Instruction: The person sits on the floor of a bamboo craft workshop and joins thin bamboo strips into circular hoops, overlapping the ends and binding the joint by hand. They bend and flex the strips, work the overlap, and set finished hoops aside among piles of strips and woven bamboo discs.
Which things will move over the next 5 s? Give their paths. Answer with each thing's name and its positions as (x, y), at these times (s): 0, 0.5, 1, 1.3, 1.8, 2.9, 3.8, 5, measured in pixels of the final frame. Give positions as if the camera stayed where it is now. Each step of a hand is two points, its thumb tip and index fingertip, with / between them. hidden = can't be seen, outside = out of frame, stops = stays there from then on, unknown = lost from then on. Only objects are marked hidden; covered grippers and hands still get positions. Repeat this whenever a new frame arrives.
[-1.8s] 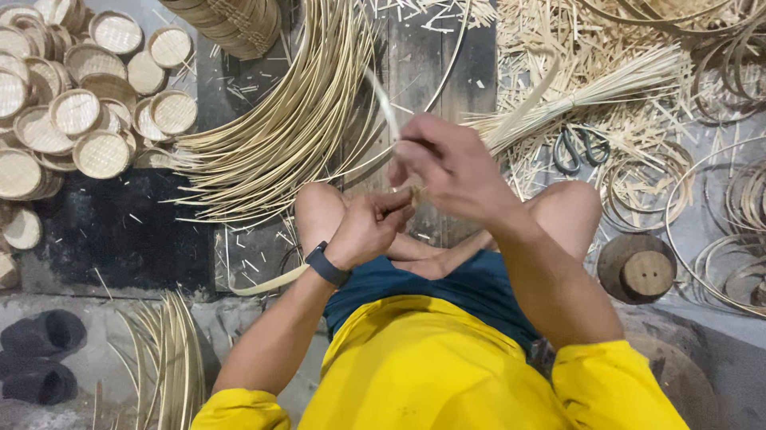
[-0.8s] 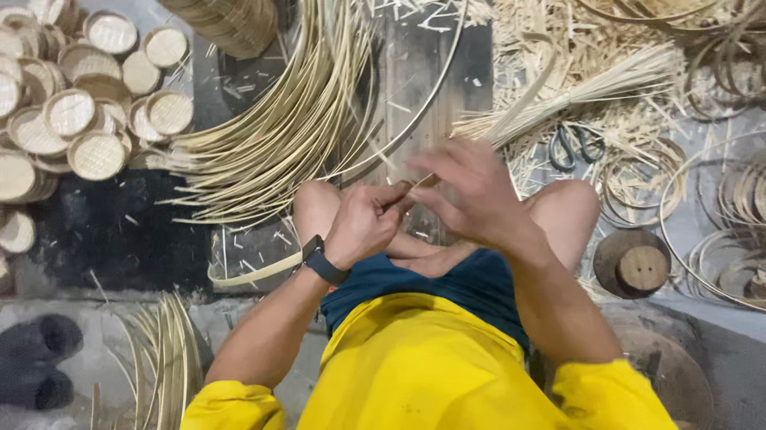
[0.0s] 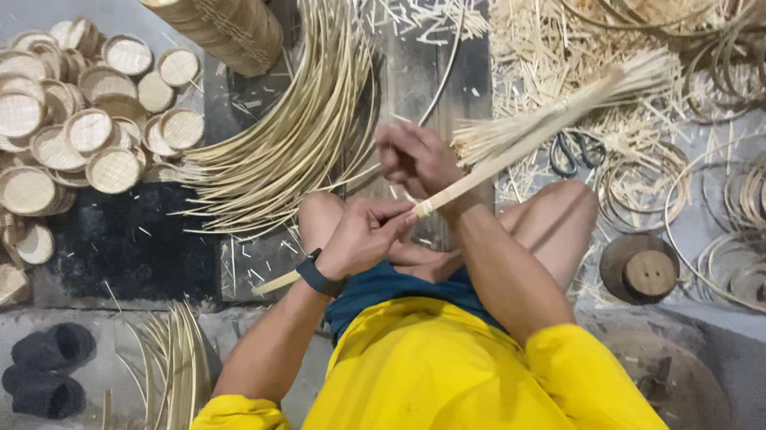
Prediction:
wide flat bamboo hoop strip: (423, 209) (419, 198) (428, 198) (413, 186) (433, 210) (398, 163) (408, 186) (403, 168)
thin bamboo binding strip: (405, 191) (378, 121) (408, 99) (437, 217) (419, 197) (416, 239) (401, 203) (439, 178)
left hand: (412, 219)/(418, 210) (413, 203)/(417, 197) (419, 208)/(420, 200) (408, 192)/(413, 196) (423, 218)/(432, 213) (391, 177)/(396, 185) (400, 196)/(407, 196) (401, 181)/(398, 159)
right hand: (399, 134)/(388, 148) (403, 154)/(407, 157) (413, 136)/(411, 150) (464, 217)/(458, 230) (419, 146)/(413, 159) (432, 216)/(430, 217) (417, 220)/(416, 214) (426, 188)/(415, 185)

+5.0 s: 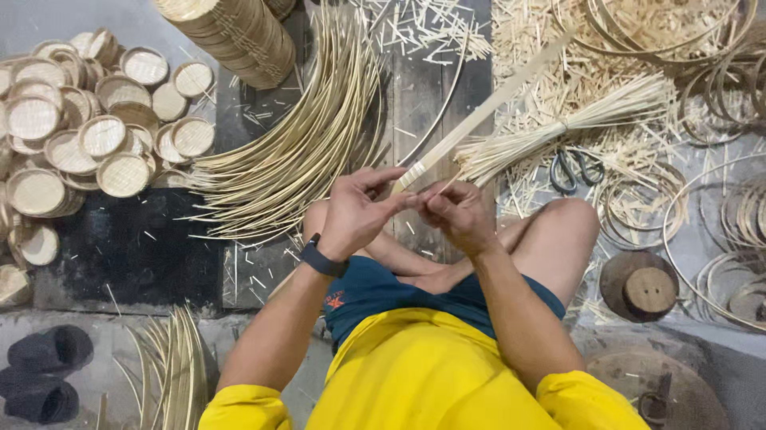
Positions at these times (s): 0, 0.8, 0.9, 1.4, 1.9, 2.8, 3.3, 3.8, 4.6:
wide flat bamboo hoop strip: (408, 178) (361, 147) (370, 173) (407, 185) (436, 196) (448, 188) (446, 192) (448, 203) (404, 174)
thin bamboo binding strip: (443, 189) (384, 163) (387, 157) (406, 135) (423, 169) (457, 190) (450, 153) (466, 107) hidden
left hand: (406, 190)/(404, 169) (338, 171)/(335, 136) (375, 175)/(378, 155) (415, 197)/(419, 190) (435, 195)/(440, 196) (458, 168)/(451, 186) (461, 194)/(449, 187) (466, 211)/(442, 207) (407, 176)/(403, 172)
right hand: (431, 198)/(420, 194) (368, 167)/(371, 143) (375, 157)/(382, 136) (411, 167)/(415, 164) (435, 177)/(437, 171) (459, 191)/(464, 191) (450, 168)/(462, 168) (456, 114)/(470, 126) (608, 197)/(591, 198)

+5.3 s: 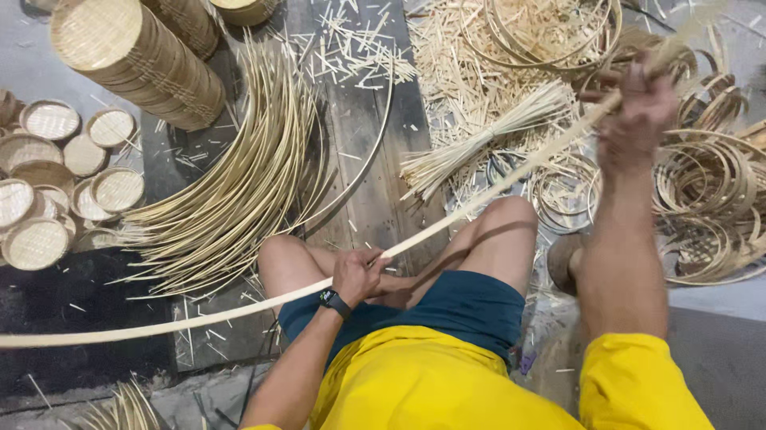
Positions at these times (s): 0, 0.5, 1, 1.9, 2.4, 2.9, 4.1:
wide flat bamboo hoop strip: (389, 253) (399, 282) (387, 279) (383, 282) (375, 279) (371, 279) (388, 189)
thin bamboo binding strip: hidden hidden hidden (382, 245) (403, 255) (393, 271) (393, 235)
left hand: (389, 258)/(384, 254) (266, 260)/(245, 258) (86, 212)/(123, 201) (392, 201)/(390, 214) (397, 234)/(392, 247) (389, 244)/(389, 262) (365, 238)/(380, 240)
right hand: (639, 58)/(638, 49) (661, 154)/(674, 139) unknown

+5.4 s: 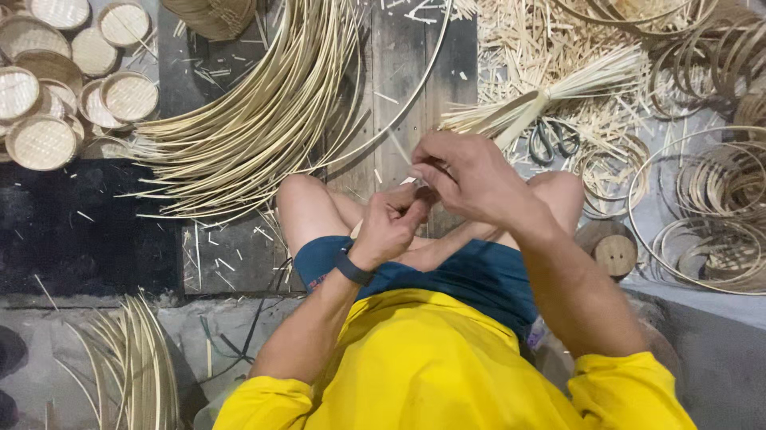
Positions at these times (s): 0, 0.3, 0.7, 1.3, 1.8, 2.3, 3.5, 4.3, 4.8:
wide flat bamboo hoop strip: (503, 137) (454, 147) (489, 191) (451, 149) (474, 167) (416, 80) (379, 109) (405, 169) (383, 177)
thin bamboo binding strip: (401, 149) (433, 207) (417, 203) (422, 190) (398, 160) (407, 186) (355, 171) (335, 187) (384, 174)
left hand: (428, 198)/(429, 210) (401, 184)/(411, 191) (425, 228)/(431, 226) (412, 190)/(419, 181) (418, 218)/(432, 205) (416, 195)/(425, 181) (351, 187)/(341, 162) (334, 212)/(328, 202) (374, 185)/(376, 170)
right hand: (422, 175)/(421, 160) (472, 233)/(463, 236) (399, 154)/(401, 167) (432, 215)/(430, 209) (403, 157)/(397, 172) (428, 189)/(421, 179) (381, 169)/(364, 165) (337, 181)/(341, 180) (375, 155)/(379, 151)

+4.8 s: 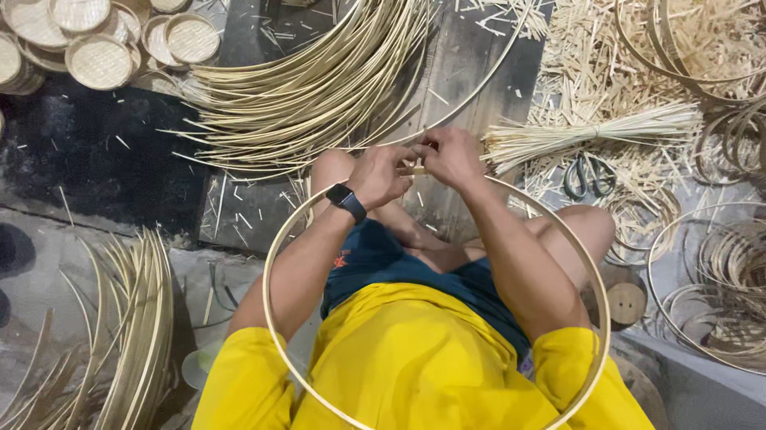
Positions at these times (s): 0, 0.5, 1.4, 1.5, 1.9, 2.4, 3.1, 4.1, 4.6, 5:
wide flat bamboo hoop strip: (416, 171) (410, 160) (279, 139) (289, 147) (308, 171) (308, 164) (331, 126) (499, 101) (537, 160) (548, 193)
thin bamboo binding strip: (418, 168) (410, 150) (453, 157) (452, 164) (469, 156) (460, 169) (475, 184) (483, 131) hidden hidden
left hand: (406, 177)/(412, 162) (402, 165)/(403, 163) (438, 147)/(444, 147) (447, 149)/(454, 147) (454, 146)/(467, 150) (454, 139)/(466, 145) (466, 169)/(482, 184) (461, 117)/(463, 135) (440, 132)/(443, 148) (442, 135)/(448, 149)
right hand: (415, 147)/(419, 145) (423, 169)/(414, 162) (463, 156)/(459, 145) (463, 163)/(460, 153) (470, 161)/(478, 161) (464, 169)/(470, 166) (486, 187)/(479, 177) (500, 128)/(502, 120) (489, 137)/(490, 123) (460, 161)/(484, 112)

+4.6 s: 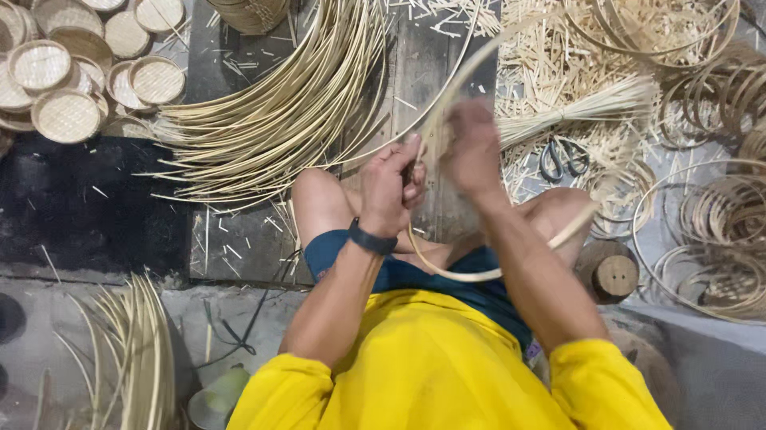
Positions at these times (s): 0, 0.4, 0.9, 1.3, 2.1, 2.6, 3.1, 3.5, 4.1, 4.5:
wide flat bamboo hoop strip: (509, 149) (524, 180) (523, 205) (518, 211) (439, 87) (502, 172) (532, 208) (514, 216) (498, 170) (476, 77)
left hand: (411, 137)/(416, 152) (414, 140)/(423, 152) (389, 100)/(425, 158) (393, 109)/(418, 159) (297, 122)/(313, 144) (381, 77)/(404, 101) (426, 87)/(434, 144) (442, 76)/(434, 137) (388, 102)/(388, 138) (308, 68)/(327, 106)
right hand: (459, 135)/(458, 121) (434, 163)/(448, 113) (420, 150)/(449, 129) (418, 150)/(442, 133) (611, 59)/(583, 65) (547, 58)/(536, 38) (445, 135)/(501, 116) (435, 133)/(478, 123) (542, 58)/(558, 86) (676, 52)/(614, 77)

